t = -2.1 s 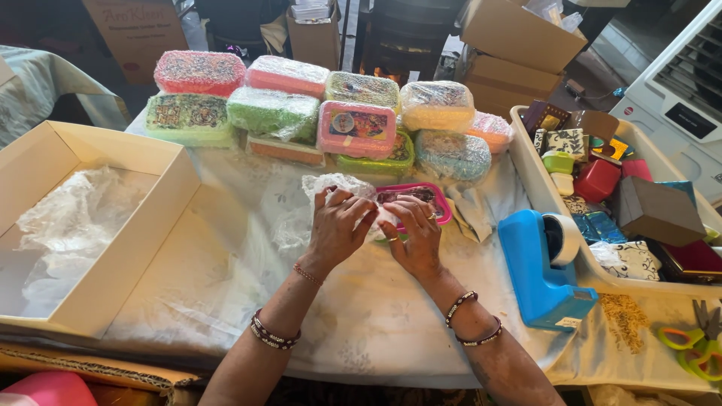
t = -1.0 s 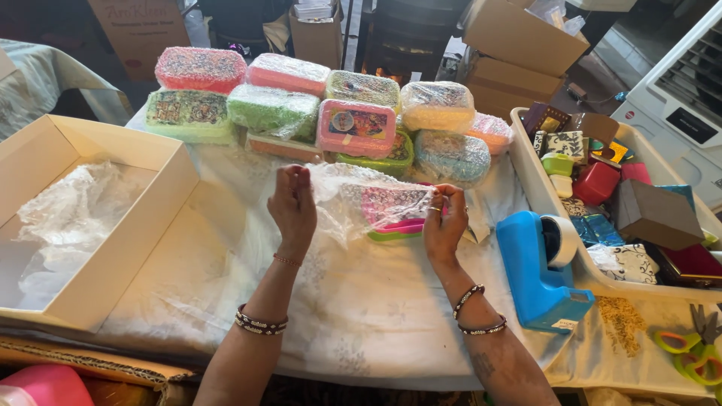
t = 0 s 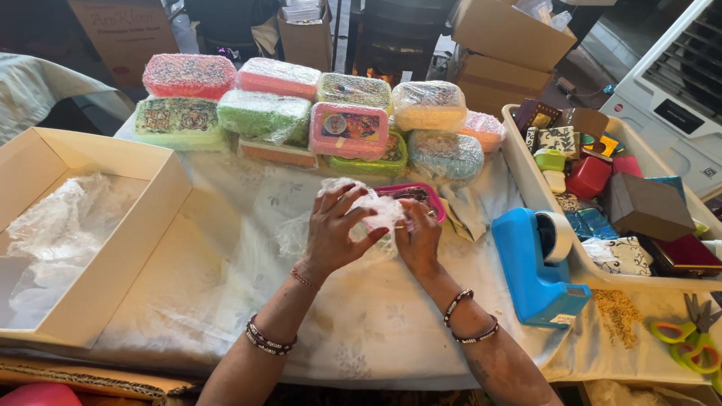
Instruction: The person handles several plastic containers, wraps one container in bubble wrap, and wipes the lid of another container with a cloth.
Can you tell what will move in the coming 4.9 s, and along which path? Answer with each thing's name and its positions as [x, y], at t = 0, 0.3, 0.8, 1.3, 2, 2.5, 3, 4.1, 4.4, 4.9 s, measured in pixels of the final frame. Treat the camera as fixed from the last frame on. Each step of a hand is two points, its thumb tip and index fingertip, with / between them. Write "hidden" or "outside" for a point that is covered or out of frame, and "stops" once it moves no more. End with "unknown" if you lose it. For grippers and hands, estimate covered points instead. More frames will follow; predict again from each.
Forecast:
clear bubble wrap sheet: [367, 209] [369, 206] [372, 214] [365, 205] [366, 212] [372, 215] [367, 212] [382, 219] stops
left hand: [385, 230]/[373, 211] [373, 225]/[378, 205] [366, 223]/[368, 218] [365, 216]/[365, 208] [377, 218]/[362, 212] [370, 219]/[365, 215] [376, 222]/[369, 218] [381, 237]/[373, 237] [393, 234]/[380, 209] [389, 234]/[385, 233]
right hand: [402, 217]/[401, 202] [393, 213]/[395, 209] [401, 202]/[402, 201] [388, 214]/[393, 199] [388, 218]/[389, 213] [402, 215]/[398, 206] [384, 219]/[384, 208] [417, 195]/[414, 197] [419, 198]/[417, 197] [411, 201]/[412, 201]

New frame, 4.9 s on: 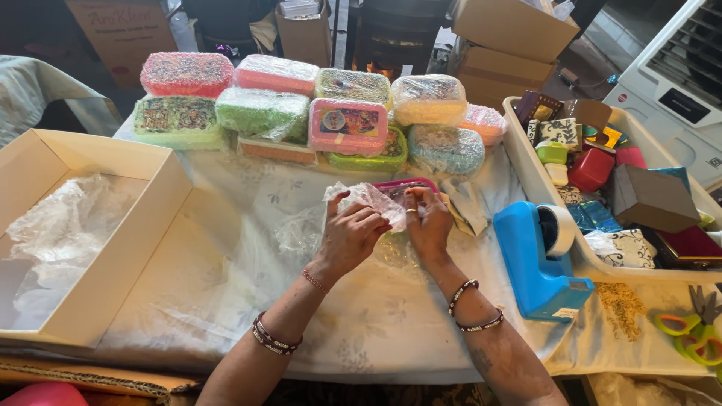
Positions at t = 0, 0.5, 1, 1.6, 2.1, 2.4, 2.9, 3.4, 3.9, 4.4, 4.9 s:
left hand: [387, 227]/[383, 226] [387, 229]/[386, 230] [393, 233]/[386, 235] [350, 192]/[343, 195] [344, 190]/[338, 191] [345, 192]/[339, 193] [347, 192]/[340, 195] [350, 193]/[343, 196] [359, 210]/[356, 198] [371, 216]/[337, 163] [335, 201]/[343, 183]
right hand: [409, 193]/[410, 193] [417, 192]/[417, 193] [435, 183]/[435, 184] [466, 177]/[465, 181] [443, 185]/[447, 185] [469, 186]/[473, 187] [429, 192]/[432, 191] [391, 212]/[403, 181] [401, 198]/[405, 191] [433, 185]/[428, 195] [430, 187]/[443, 169]

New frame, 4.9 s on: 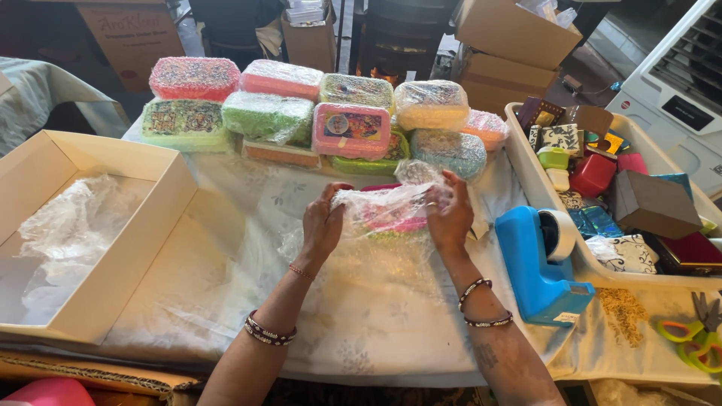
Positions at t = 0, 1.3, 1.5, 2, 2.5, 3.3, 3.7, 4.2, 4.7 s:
clear bubble wrap sheet: [386, 214] [396, 216] [379, 210] [360, 204] [363, 204] [387, 225] [381, 231] [387, 235] [369, 233]
green container with pink picture lid: [398, 211] [398, 211] [398, 211] [398, 211] [398, 211] [398, 211] [402, 208] [403, 200] [463, 170]
left hand: [339, 204]/[347, 187] [369, 213]/[374, 214] [335, 189]/[346, 194] [304, 184]/[304, 173] [360, 221]/[344, 184] [365, 219]/[364, 214] [375, 250]/[371, 217] [371, 255]/[369, 209] [379, 255]/[381, 226]
right hand: [432, 191]/[445, 173] [447, 186]/[446, 183] [436, 189]/[444, 182] [397, 216]/[392, 210] [387, 212]/[396, 182] [437, 189]/[443, 181] [437, 195]/[444, 193] [437, 185]/[439, 179] [515, 187]/[516, 176]

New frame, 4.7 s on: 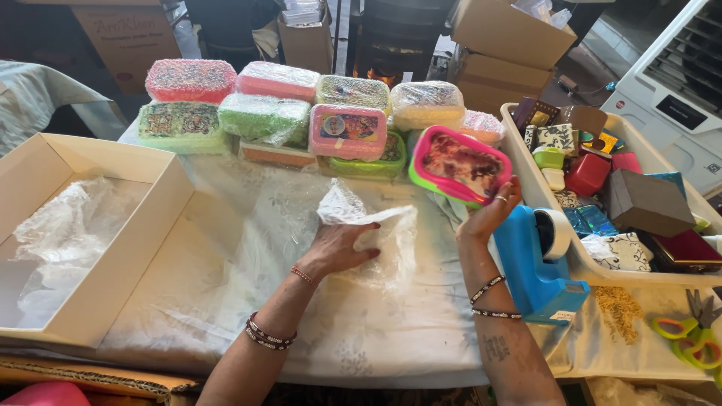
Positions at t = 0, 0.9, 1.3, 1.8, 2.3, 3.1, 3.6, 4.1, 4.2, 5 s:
clear bubble wrap sheet: [367, 231] [316, 214] [339, 204] [353, 237] [352, 233] [340, 241] [344, 236] [344, 236] [344, 236] [370, 209]
green container with pink picture lid: [459, 167] [404, 200] [445, 162] [361, 192] [368, 184] [388, 185] [385, 189] [335, 166] [323, 163] [320, 165]
left hand: [377, 252]/[379, 224] [353, 230]/[352, 209] [365, 235]/[371, 202] [363, 239]/[370, 208] [374, 245]/[369, 208] [329, 195]/[333, 211] [333, 185]/[302, 162] [301, 177]/[315, 165] [289, 178]/[304, 163] [282, 181]/[294, 176]
right hand: [511, 185]/[513, 174] [443, 182]/[441, 180] [470, 178]/[491, 167] [396, 234]/[411, 211] [388, 211]/[396, 188] [445, 186]/[437, 172] [439, 186]/[428, 175] [414, 200]/[424, 176] [374, 232]/[387, 197] [452, 186]/[467, 182]

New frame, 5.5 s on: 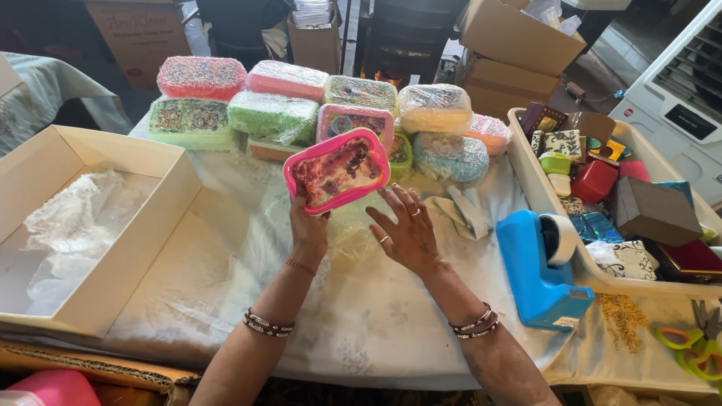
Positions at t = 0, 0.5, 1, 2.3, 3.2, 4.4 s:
clear bubble wrap sheet: [359, 231] [385, 242] [389, 241] [363, 228] [379, 240] [383, 248]
green container with pink picture lid: [337, 171] [374, 202] [374, 204] [384, 177] [388, 192] [375, 210]
left hand: [299, 187]/[307, 175] [326, 196]/[335, 190] [333, 188]/[347, 181] [376, 256]/[378, 252] [342, 202]/[336, 190] [332, 202]/[337, 186]
right hand: [373, 227]/[368, 207] [444, 197]/[437, 200] [439, 191]/[443, 183] [412, 208]/[428, 180] [408, 218]/[414, 186] [389, 222]/[387, 207]

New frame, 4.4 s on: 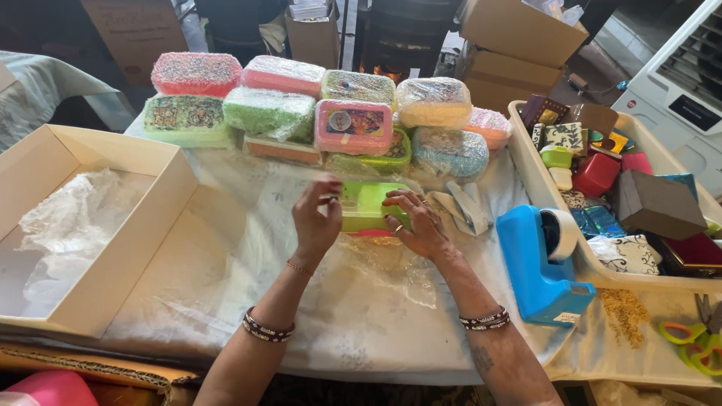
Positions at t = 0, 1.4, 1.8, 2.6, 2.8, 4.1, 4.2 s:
clear bubble wrap sheet: [384, 246] [392, 256] [392, 258] [392, 258] [388, 257] [385, 271] [386, 271]
left hand: [331, 199]/[337, 183] [380, 234]/[372, 230] [379, 240]/[381, 222] [379, 239]/[382, 222] [378, 240]/[381, 221] [344, 274]/[356, 245] [344, 270]/[353, 248]
right hand: [389, 219]/[387, 204] [411, 202]/[412, 188] [426, 205]/[429, 192] [425, 192]/[424, 198] [391, 215]/[394, 212] [382, 227]/[385, 213] [382, 227]/[385, 213]

